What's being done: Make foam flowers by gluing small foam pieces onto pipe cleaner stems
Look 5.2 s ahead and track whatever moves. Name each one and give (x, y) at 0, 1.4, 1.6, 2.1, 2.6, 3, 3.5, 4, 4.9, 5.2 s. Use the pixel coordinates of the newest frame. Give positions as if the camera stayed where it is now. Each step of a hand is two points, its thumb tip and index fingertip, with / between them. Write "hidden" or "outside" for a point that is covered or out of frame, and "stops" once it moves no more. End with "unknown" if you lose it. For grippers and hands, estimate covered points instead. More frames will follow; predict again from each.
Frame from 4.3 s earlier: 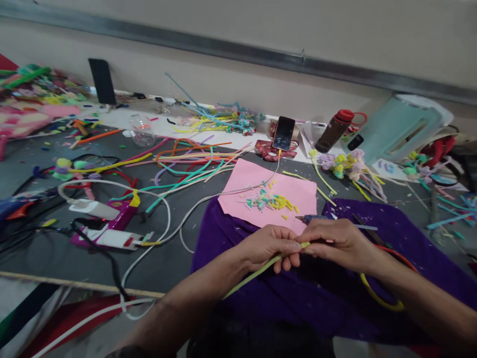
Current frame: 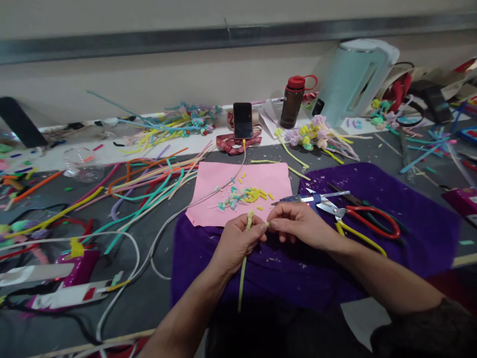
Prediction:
light green pipe cleaner stem: (244, 264) (244, 264) (244, 265) (243, 267) (243, 266) (249, 221) (235, 265) (260, 260) (269, 262) (269, 263)
left hand: (267, 224)/(263, 228) (270, 226)/(267, 231) (271, 227)/(266, 233) (271, 230)/(266, 236) (262, 221)/(265, 224) (260, 220)/(266, 224) (253, 217)/(256, 226) (258, 218)/(263, 218) (266, 226)/(268, 231) (267, 227)/(266, 235)

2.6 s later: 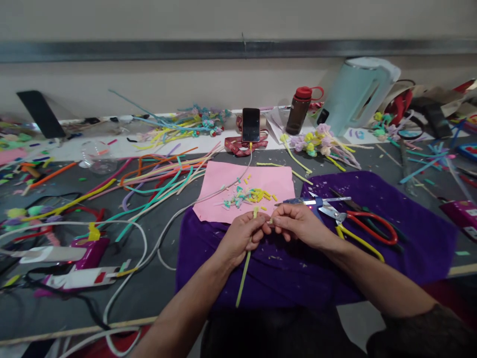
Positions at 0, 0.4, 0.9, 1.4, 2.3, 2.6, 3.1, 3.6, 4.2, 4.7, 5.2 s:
light green pipe cleaner stem: (247, 259) (254, 217) (240, 258) (263, 255) (272, 257) (271, 258) (266, 259) (266, 261) (260, 263) (259, 253) (261, 255)
blue hot glue gun: (310, 204) (310, 204) (310, 204) (310, 204) (310, 204) (310, 204) (310, 204) (310, 206) (319, 191) (304, 198) (305, 203)
left hand: (267, 218)/(269, 221) (265, 216)/(270, 222) (259, 214)/(261, 222) (263, 215)/(267, 216) (270, 223)/(272, 229) (271, 224)/(269, 233) (266, 220)/(265, 230) (267, 222)/(265, 231) (258, 218)/(259, 227) (255, 213)/(255, 224) (260, 217)/(260, 227)
right hand: (274, 220)/(275, 226) (277, 218)/(279, 224) (276, 222)/(276, 227) (275, 220)/(276, 225) (274, 223)/(272, 226) (273, 223)/(270, 228) (349, 214)/(344, 214) (311, 220)/(321, 222) (320, 205)/(313, 204) (305, 216)/(298, 223) (305, 220)/(305, 232)

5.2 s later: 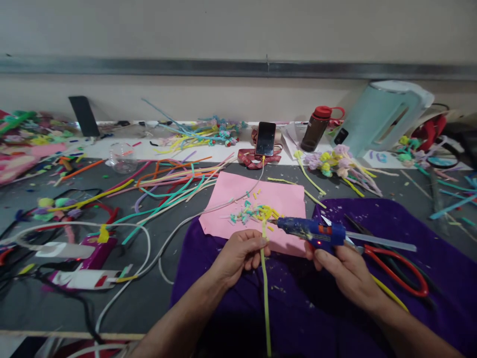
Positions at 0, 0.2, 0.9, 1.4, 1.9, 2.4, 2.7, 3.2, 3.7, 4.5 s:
light green pipe cleaner stem: (265, 285) (266, 287) (265, 289) (265, 289) (264, 286) (265, 295) (263, 297) (263, 301) (260, 306) (236, 297)
blue hot glue gun: (319, 234) (319, 234) (319, 235) (321, 236) (322, 230) (305, 198) (298, 200) (296, 204) stops
left hand: (268, 240)/(267, 251) (268, 241)/(267, 252) (268, 242)/(267, 252) (268, 242)/(267, 251) (265, 239)/(264, 248) (270, 247)/(267, 257) (267, 247)/(265, 258) (270, 247)/(268, 257) (271, 248)/(270, 259) (275, 259)/(274, 267)
right hand: (317, 252)/(317, 265) (317, 253)/(315, 264) (317, 255)/(321, 272) (318, 255)/(322, 272) (321, 246)/(314, 254) (303, 204)/(304, 203) (297, 206)/(304, 202) (285, 241)/(280, 239) (278, 249)/(276, 251) (289, 242)/(287, 243)

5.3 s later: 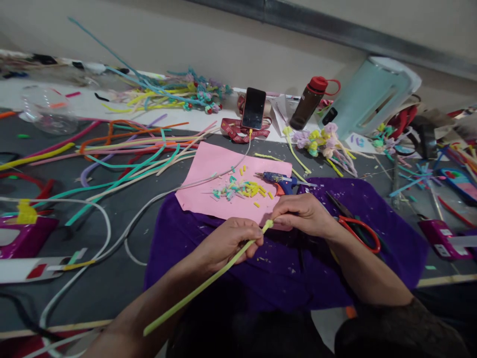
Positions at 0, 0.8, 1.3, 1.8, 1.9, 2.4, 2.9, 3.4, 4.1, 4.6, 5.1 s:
light green pipe cleaner stem: (218, 274) (223, 260) (236, 254) (228, 257) (226, 256) (235, 245) (223, 255) (237, 244) stops
blue hot glue gun: (283, 183) (283, 183) (283, 183) (283, 183) (283, 183) (282, 182) (292, 177) (310, 184) (304, 195) (301, 197) (300, 197)
left hand: (262, 236)/(261, 244) (259, 226)/(262, 238) (260, 221)/(263, 231) (261, 219)/(257, 229) (259, 218)/(258, 227) (255, 215)/(258, 223) (244, 209)/(251, 217) stops
right hand: (277, 221)/(271, 223) (280, 207)/(269, 206) (269, 218)/(263, 221) (283, 203)/(278, 206) (297, 194)/(292, 198) (282, 196)/(293, 197) (297, 189)/(299, 185) (307, 209)/(298, 199) (301, 217)/(289, 209) (297, 218)/(291, 217) (296, 218)/(290, 218)

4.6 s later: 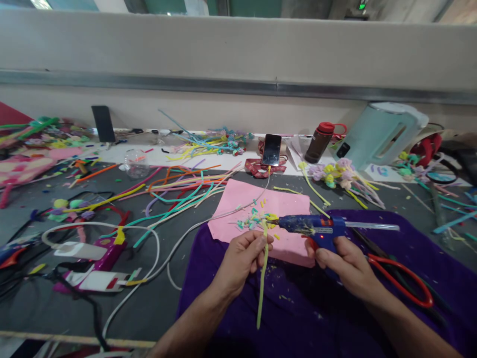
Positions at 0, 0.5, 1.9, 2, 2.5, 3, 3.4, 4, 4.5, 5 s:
light green pipe cleaner stem: (263, 271) (263, 272) (256, 263) (254, 263) (241, 263) (230, 256) (219, 250) (232, 264) (249, 283) (255, 278)
blue hot glue gun: (320, 229) (319, 229) (323, 209) (319, 210) (309, 212) (305, 212) stops
small yellow foam piece: hidden hidden hidden hidden hidden hidden (262, 209) (269, 221) (271, 243) (274, 245)
left hand: (267, 237)/(273, 244) (268, 238)/(273, 244) (257, 230)/(262, 235) (255, 229)/(260, 233) (251, 227)/(255, 231) (238, 221)/(242, 224) (225, 217)/(230, 219) (247, 226)/(252, 230) (271, 240)/(270, 245) (275, 244)/(272, 252)
right hand: (318, 251)/(312, 249) (317, 250)/(312, 250) (324, 221)/(325, 230) (319, 218)/(322, 227) (310, 213)/(309, 219) (279, 206)/(279, 205) (264, 210)/(270, 205) (273, 219)/(271, 223) (277, 245)/(274, 240) (279, 247)/(277, 248)

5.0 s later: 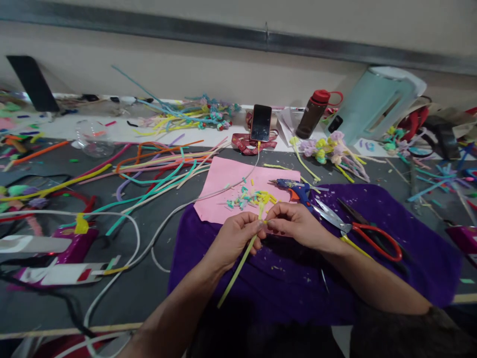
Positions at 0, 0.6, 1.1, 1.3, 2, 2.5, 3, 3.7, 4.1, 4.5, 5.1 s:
small yellow foam piece: (265, 223) (267, 225) (267, 226) (267, 226) (278, 211) (274, 220) (274, 223) (271, 217) (270, 215) (271, 218) (272, 221)
left hand: (266, 222)/(263, 229) (266, 225)/(263, 233) (264, 225)/(262, 232) (265, 224)/(262, 232) (263, 227)/(267, 237) stops
right hand: (270, 224)/(268, 226) (270, 226)/(269, 227) (274, 228)/(272, 226) (273, 228)/(271, 230) (284, 210)/(284, 211) (281, 220)/(280, 221) (280, 222)/(278, 225) (288, 207)/(279, 208) (282, 219)/(271, 205) (279, 229)/(267, 212) (275, 231)/(266, 217)

